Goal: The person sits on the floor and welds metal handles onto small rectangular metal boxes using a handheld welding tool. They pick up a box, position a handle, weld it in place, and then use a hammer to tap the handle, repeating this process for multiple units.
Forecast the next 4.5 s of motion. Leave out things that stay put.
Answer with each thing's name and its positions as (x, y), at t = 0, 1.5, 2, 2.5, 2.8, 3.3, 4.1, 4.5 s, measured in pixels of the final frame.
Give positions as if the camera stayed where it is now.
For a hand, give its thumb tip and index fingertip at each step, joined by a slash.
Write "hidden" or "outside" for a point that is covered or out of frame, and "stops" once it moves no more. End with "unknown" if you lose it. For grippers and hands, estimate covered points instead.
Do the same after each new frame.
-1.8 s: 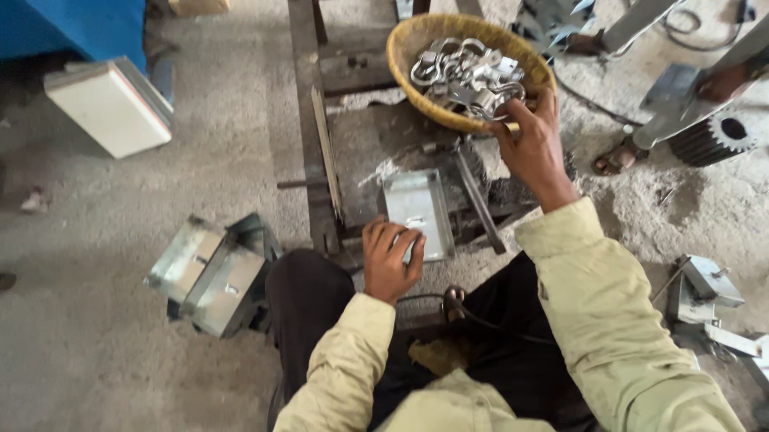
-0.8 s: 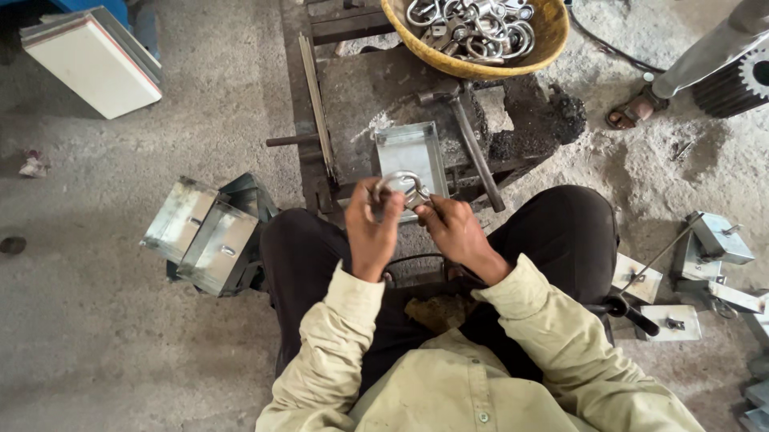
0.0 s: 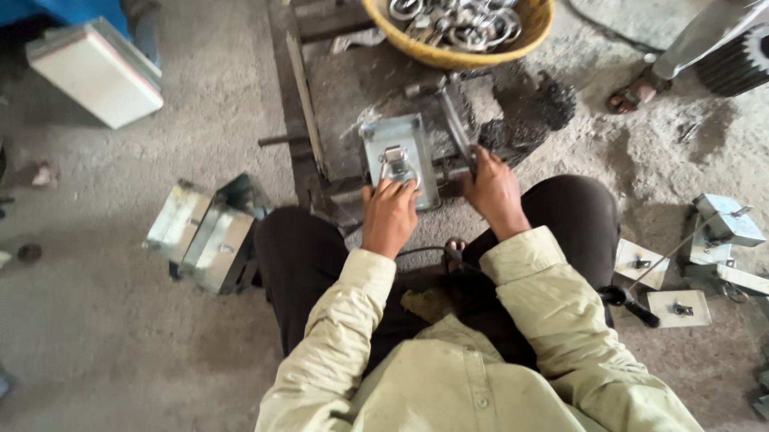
shallow rectangular metal box: (399, 161) (410, 153) (406, 156) (402, 162) (393, 107) (385, 105) (382, 104) (378, 104)
metal ring handle with tab: (396, 166) (413, 163) (409, 171) (405, 177) (402, 131) (399, 118) stops
ball-peen hammer: (457, 126) (507, 235) (524, 146) (461, 157) (469, 166) (455, 150) (427, 127) (427, 125)
left hand: (415, 196)/(415, 183) (424, 203)/(426, 182) (422, 205)/(424, 189) (434, 202)/(420, 191) (385, 82)/(375, 104) (375, 55)/(373, 84) (368, 51)/(368, 83) (364, 54)/(366, 87)
right hand: (467, 170)/(476, 146) (469, 251)/(457, 216) (515, 194)/(538, 166) (472, 195)/(485, 159) (466, 207)/(481, 170) (457, 204)/(475, 165) (447, 187)/(453, 147) (443, 179)/(447, 139)

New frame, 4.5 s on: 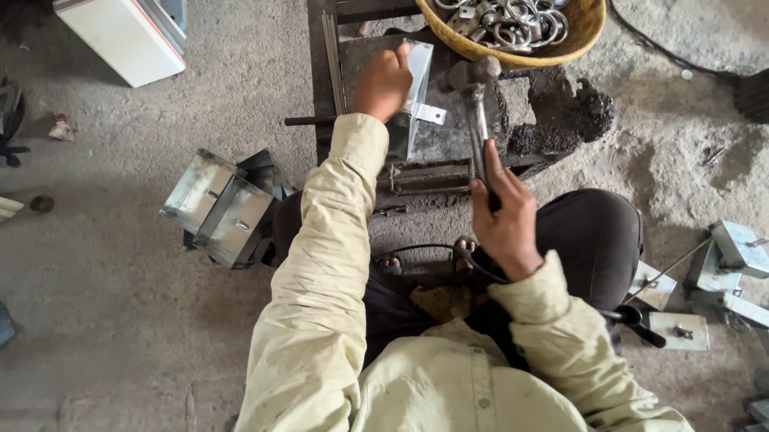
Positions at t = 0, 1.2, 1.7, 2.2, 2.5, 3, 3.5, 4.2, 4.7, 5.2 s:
metal ring handle with tab: (428, 113) (427, 104) (416, 97) (421, 83) (421, 83) (421, 83) (421, 83) (411, 81) stops
welding electrode holder with rod: (638, 325) hidden (644, 337) (721, 240) (632, 179) (624, 172) (615, 162) (526, 157) (513, 155) (509, 156)
left hand: (406, 46)/(403, 79) (406, 133)/(404, 133) (413, 92)/(410, 87) (402, 93)/(411, 73) (525, 362)/(552, 360) (393, 139)/(410, 131) (362, 109)/(366, 90) (400, 88)/(397, 78) stops
right hand: (475, 182)/(486, 142) (617, 221)/(608, 226) (662, 333)/(610, 331) (733, 247)/(713, 224) (619, 180)/(648, 179) (567, 177)/(639, 179) (559, 174)/(616, 167) (481, 182)/(535, 165) (475, 188)/(525, 169) (471, 191)/(523, 170)

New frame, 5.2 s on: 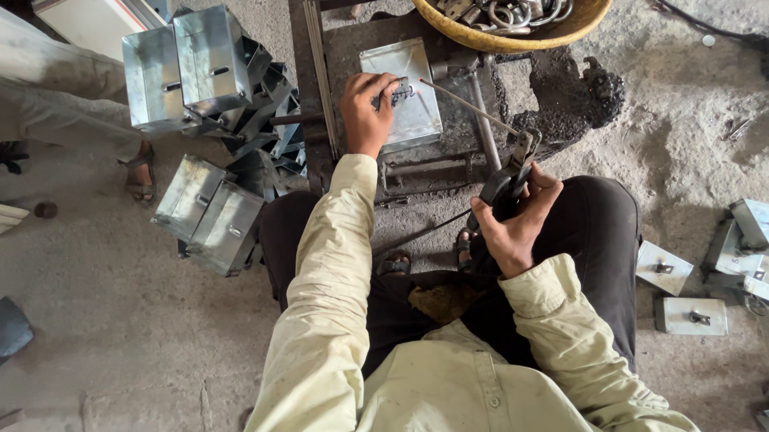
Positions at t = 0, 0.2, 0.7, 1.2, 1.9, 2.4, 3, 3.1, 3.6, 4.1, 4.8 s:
right hand: (476, 197)/(531, 172) (475, 197)/(529, 173) (474, 198)/(527, 173) (473, 197)/(526, 170) (482, 193)/(532, 174) (486, 190)/(535, 165) (480, 191)/(525, 170) (479, 193)/(524, 171) (481, 194)/(521, 171) (480, 194)/(547, 167) (472, 191)/(518, 174)

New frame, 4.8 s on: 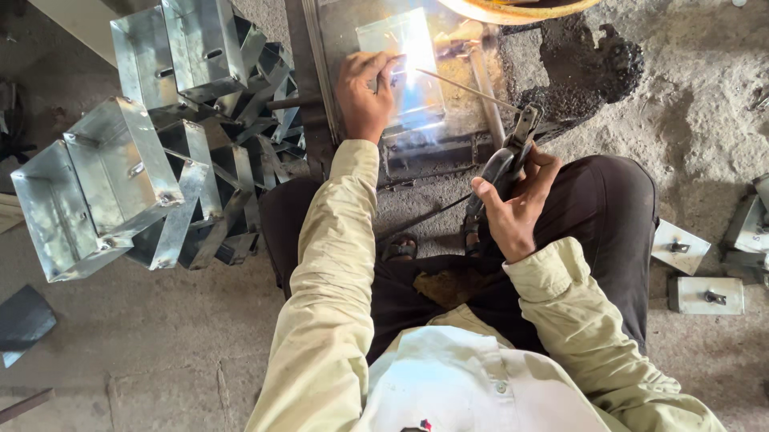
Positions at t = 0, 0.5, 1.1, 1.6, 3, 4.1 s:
metal ring handle with tab: (395, 72) (395, 71) (398, 71) (398, 70) (397, 73) (394, 56)
welding electrode holder with rod: (506, 161) (514, 163) (504, 162) (501, 166) (630, 168) (703, 259)
left hand: (391, 64)/(393, 54) (390, 62)/(389, 52) (391, 63)/(392, 55) (392, 63)/(391, 53) (390, 63)/(389, 57) (431, 113)/(349, 93)
right hand: (476, 176)/(525, 157) (483, 178)/(541, 154) (473, 180)/(524, 163) (470, 183)/(520, 164) (635, 168)/(651, 152) (703, 242)/(697, 262)

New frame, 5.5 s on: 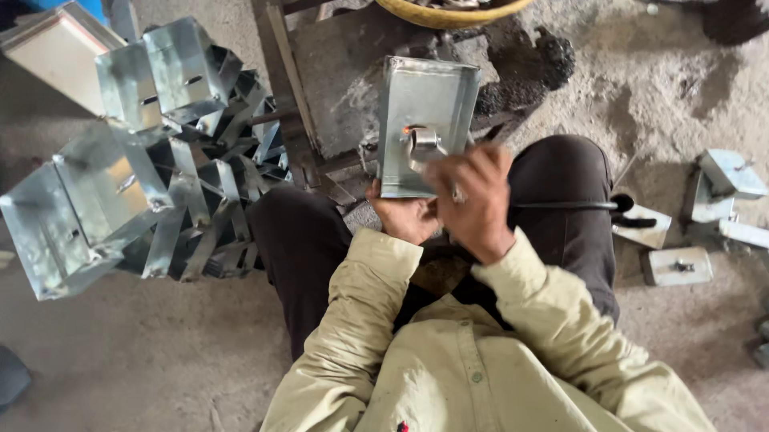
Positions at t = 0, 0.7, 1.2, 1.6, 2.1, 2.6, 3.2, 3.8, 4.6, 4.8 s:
shallow rectangular metal box: (427, 127) (442, 137) (434, 118) (436, 104) (401, 83) (416, 83) (364, 84) (387, 79) (386, 73) (379, 73)
metal ring handle with tab: (424, 148) (432, 130) (427, 114) (420, 112) (364, 93) (382, 94) (381, 99) (398, 98) (391, 94) (383, 86)
ball-peen hammer: (447, 46) (447, 46) (447, 46) (447, 46) (447, 46) (447, 46) (455, 104) (465, 151) (451, 118) (435, 112)
left hand: (380, 174)/(422, 152) (378, 193)/(443, 175) (391, 274)/(389, 269) (446, 104)/(413, 79) (384, 46)/(361, 46) (411, 52)/(386, 53) (344, 39)/(331, 29) (386, 15)/(341, 1) (375, 21)/(342, 8) (361, 16)/(343, 13)
right hand: (434, 168)/(436, 159) (461, 103)/(476, 81) (459, 94)/(476, 74) (446, 107)/(462, 88) (457, 100)/(457, 84) (469, 102)/(451, 89) (465, 135)/(479, 137) (455, 162)/(449, 157) (450, 157)/(460, 127) (445, 149)/(453, 121)

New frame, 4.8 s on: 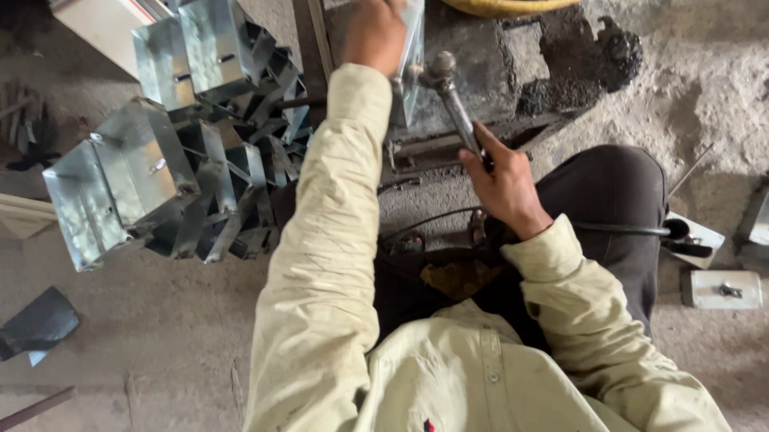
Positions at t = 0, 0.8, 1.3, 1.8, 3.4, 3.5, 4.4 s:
shallow rectangular metal box: (408, 62) (371, 77) (451, 150) (443, 164) hidden (446, 156) (389, 98)
metal ring handle with tab: (413, 74) (388, 69) (447, 176) (454, 183) hidden (408, 106) (408, 106)
ball-peen hammer: (460, 118) (494, 114) (495, 112) (499, 125) (495, 126) (494, 124) (490, 112)
left hand: outside (314, 51)/(317, 55) (472, 200)/(475, 195) (448, 213)/(460, 199) unknown
right hand: (470, 154)/(482, 123) (482, 125)/(489, 125) (510, 157)/(506, 165) (488, 191)/(491, 184) (481, 183)/(484, 178) (483, 183)/(486, 178) (659, 225)/(636, 260)

